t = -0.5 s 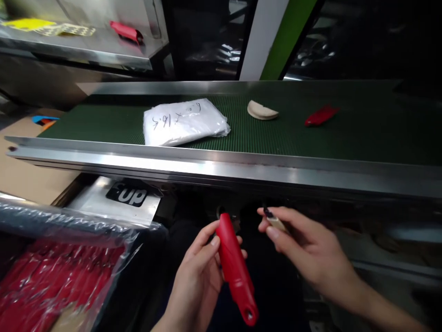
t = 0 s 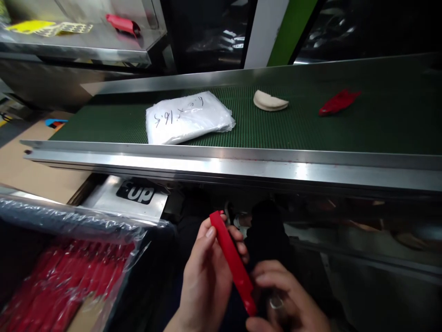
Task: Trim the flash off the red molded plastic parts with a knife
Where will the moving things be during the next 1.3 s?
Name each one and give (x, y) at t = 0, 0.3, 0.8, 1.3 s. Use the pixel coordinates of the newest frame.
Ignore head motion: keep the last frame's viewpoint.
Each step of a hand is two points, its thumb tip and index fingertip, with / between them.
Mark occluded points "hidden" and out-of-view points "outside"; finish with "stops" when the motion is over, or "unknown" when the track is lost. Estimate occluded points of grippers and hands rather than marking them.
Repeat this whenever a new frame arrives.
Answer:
red molded plastic part: (233, 262) (237, 254) (245, 241) (248, 249)
cream-handled craft knife: (289, 241) (292, 254) (296, 278) (272, 244)
left hand: (216, 226)/(224, 220) (212, 223)/(224, 219) (219, 226)/(225, 219) (229, 234)/(228, 224)

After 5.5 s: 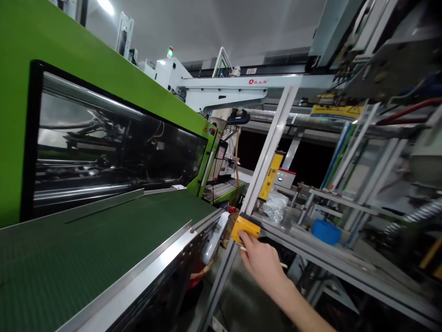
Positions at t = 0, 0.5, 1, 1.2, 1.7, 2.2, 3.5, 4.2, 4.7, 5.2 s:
cream-handled craft knife: (266, 259) (230, 269) outside outside hidden hidden hidden hidden hidden hidden
right hand: (242, 248)/(235, 236) (220, 269)/(216, 260) outside unknown

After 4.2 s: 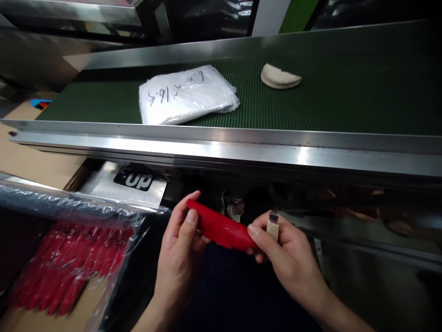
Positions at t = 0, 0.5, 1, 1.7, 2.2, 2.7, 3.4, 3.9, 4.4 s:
red molded plastic part: (221, 228) (213, 250) (220, 270) (220, 275) (216, 274) (207, 258) (213, 265) (218, 270) hidden
cream-handled craft knife: (273, 230) (257, 241) (266, 218) (265, 226) (263, 239) (259, 275) (275, 232) (275, 231) (280, 219)
left hand: (200, 209)/(196, 194) (210, 212)/(216, 217) (211, 228)/(232, 234) (212, 233)/(233, 246) (210, 229)/(227, 236) (203, 213)/(215, 220) (243, 248)/(227, 239) (251, 261)/(230, 249) unknown
right hand: (251, 226)/(252, 241) (240, 243)/(238, 235) (268, 234)/(242, 219) (265, 240)/(240, 226) (264, 252)/(236, 240) (252, 278)/(227, 278) (278, 245)/(246, 233) (276, 247)/(245, 235) (287, 231)/(266, 218)

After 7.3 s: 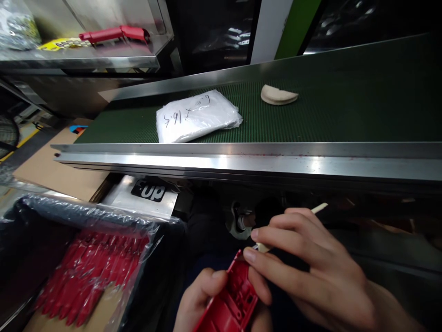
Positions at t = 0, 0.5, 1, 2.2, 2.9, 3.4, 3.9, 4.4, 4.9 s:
red molded plastic part: hidden (237, 304) (212, 247) hidden hidden (211, 233) (208, 222) (228, 227) (243, 224)
cream-handled craft knife: (285, 232) (302, 215) (258, 294) (322, 123) stops
small clear plastic bag: hidden hidden hidden hidden (213, 105) (224, 235) (235, 219) (242, 226) (249, 226)
right hand: (274, 260)/(248, 256) (304, 232)/(282, 218) (248, 298)/(229, 302) (243, 117)/(237, 119) (211, 103)/(217, 110) (213, 224)/(233, 235) (246, 220)/(259, 226) (251, 227)/(245, 228) (245, 233)/(242, 222)

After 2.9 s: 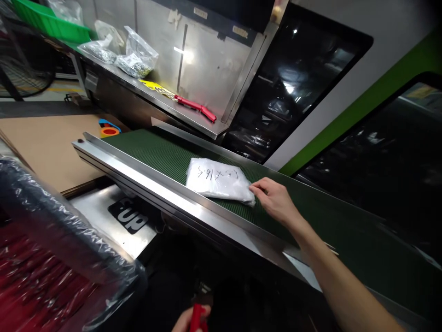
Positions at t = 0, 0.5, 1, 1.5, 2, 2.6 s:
red molded plastic part: hidden (218, 312) (208, 293) (224, 311) (240, 312) (261, 327)
small clear plastic bag: (250, 188) (230, 320) (235, 302) (238, 316) (246, 319) (236, 301)
right hand: (250, 187)/(251, 192) (226, 301)/(236, 325) (244, 308)/(256, 323) (246, 321)/(243, 320) (243, 327)/(243, 310) outside

